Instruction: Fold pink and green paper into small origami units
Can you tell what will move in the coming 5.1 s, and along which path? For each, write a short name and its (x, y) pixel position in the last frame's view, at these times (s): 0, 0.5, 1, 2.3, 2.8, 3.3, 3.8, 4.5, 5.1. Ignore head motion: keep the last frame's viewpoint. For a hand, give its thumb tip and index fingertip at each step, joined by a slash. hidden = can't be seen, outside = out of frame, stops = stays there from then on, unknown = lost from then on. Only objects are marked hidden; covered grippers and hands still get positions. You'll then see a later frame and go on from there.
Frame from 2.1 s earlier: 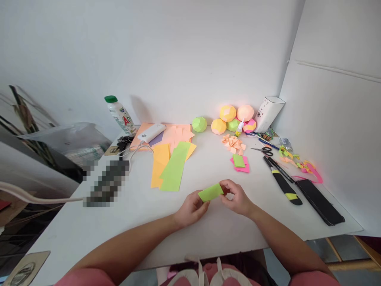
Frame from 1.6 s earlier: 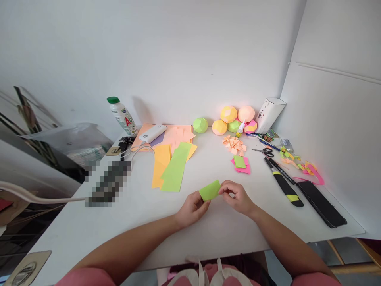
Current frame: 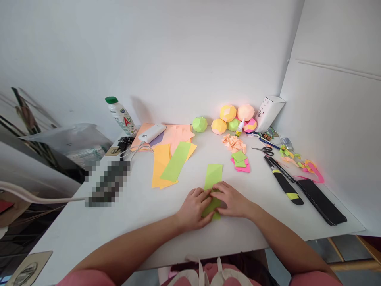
green paper strip: (213, 191) (213, 190) (213, 189) (213, 188) (213, 189) (209, 192) (209, 190) (209, 215) (213, 187)
left hand: (212, 212)/(214, 201) (214, 220)/(218, 197) (213, 218)/(218, 198) (207, 213)/(216, 192) (207, 204)/(213, 203) (210, 201)/(206, 211) (209, 197)/(204, 207) (211, 200)/(206, 209) (204, 190)/(203, 177)
right hand: (216, 208)/(210, 198) (216, 225)/(207, 196) (216, 216)/(208, 196) (216, 206)/(212, 202) (221, 197)/(216, 200) unknown

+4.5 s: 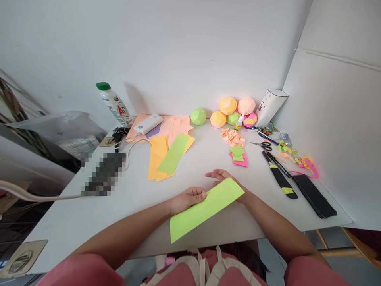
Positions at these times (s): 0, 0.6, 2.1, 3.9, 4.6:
green paper strip: (205, 208) (211, 180) (207, 194) (209, 210) (217, 186)
left hand: (207, 193)/(202, 202) (201, 183)/(201, 170) (196, 190)/(203, 190) (202, 201)/(197, 206) (203, 189)/(207, 189)
right hand: (219, 184)/(212, 176) (222, 185)/(219, 184) (219, 196)/(224, 206) (217, 215)/(205, 192) (229, 181)/(228, 181)

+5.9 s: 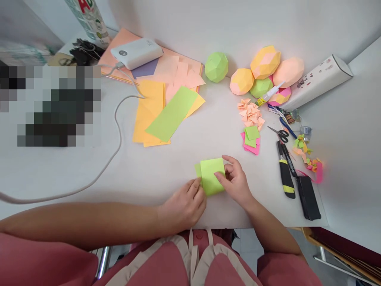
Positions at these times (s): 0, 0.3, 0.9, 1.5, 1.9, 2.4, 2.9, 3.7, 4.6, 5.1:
left hand: (202, 201)/(203, 195) (201, 198)/(198, 201) (200, 191)/(206, 185) (199, 191)/(204, 180) (197, 190)/(202, 180) stops
right hand: (217, 173)/(222, 158) (218, 171)/(216, 164) (215, 170)/(210, 165) (215, 169)/(211, 163) (214, 169)/(208, 163) stops

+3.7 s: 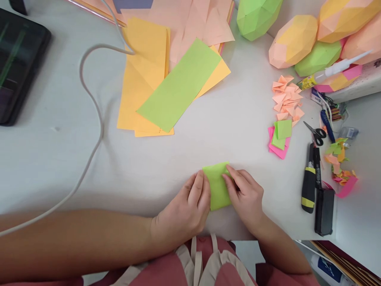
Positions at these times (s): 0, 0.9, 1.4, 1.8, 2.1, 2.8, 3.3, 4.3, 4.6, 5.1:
green paper strip: (217, 186) (217, 186) (217, 187) (217, 187) (217, 187) (217, 186) (219, 186) (224, 187) stops
left hand: (205, 201)/(209, 187) (205, 201)/(210, 185) (204, 200)/(210, 185) (204, 199)/(210, 184) (204, 200)/(210, 184) (208, 195)/(212, 187) (217, 186)/(211, 179) (218, 206)/(226, 176) stops
right hand: (229, 176)/(223, 167) (229, 175)/(223, 166) (229, 175)/(222, 166) (229, 175)/(223, 166) (228, 175)/(222, 166) (230, 176)/(222, 164) (223, 179)/(224, 164) (239, 198)/(256, 183) (222, 197)/(246, 180) (246, 214)/(243, 202)

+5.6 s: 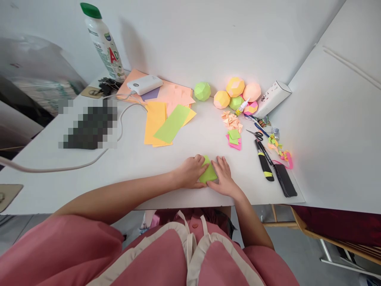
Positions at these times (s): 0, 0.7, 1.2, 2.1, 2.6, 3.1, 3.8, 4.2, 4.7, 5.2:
green paper strip: (208, 171) (207, 171) (205, 170) (205, 164) (204, 166) (210, 168) (203, 176) (202, 163) (200, 163) (202, 167)
left hand: (206, 185)/(207, 164) (206, 186)/(207, 164) (205, 186)/(206, 165) (207, 173)/(202, 172) (200, 176)/(200, 180) (205, 166)/(198, 164) (208, 172)/(198, 178) (205, 159)/(200, 163) (193, 158)/(191, 150) (195, 167)/(197, 170)
right hand: (208, 181)/(211, 160) (222, 172)/(225, 154) (210, 181)/(207, 184) (211, 173)/(208, 177) (213, 175)/(210, 179) (225, 167)/(224, 170) (207, 165)/(207, 166) (212, 157)/(209, 151) (208, 167)/(202, 170) (208, 174)/(205, 173)

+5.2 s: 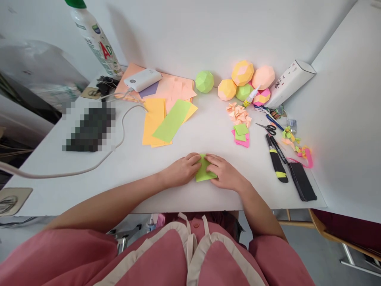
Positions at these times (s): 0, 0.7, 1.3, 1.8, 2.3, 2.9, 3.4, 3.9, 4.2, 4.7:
left hand: (197, 168)/(199, 171) (196, 171)/(194, 175) (199, 173)/(197, 181) (202, 179)/(200, 180) (202, 176)/(201, 177) (200, 183)/(203, 176) (199, 181)/(203, 175) (202, 185)/(204, 175) (205, 187)/(206, 172) (206, 188)/(206, 172)
right hand: (211, 175)/(207, 174) (210, 168)/(210, 171) (213, 160)/(211, 164) (212, 161)/(208, 163) (212, 162)/(210, 166) (212, 163)/(210, 166) (212, 162)/(209, 165) (212, 162)/(209, 165) (213, 162)/(212, 159) (215, 163)/(210, 163)

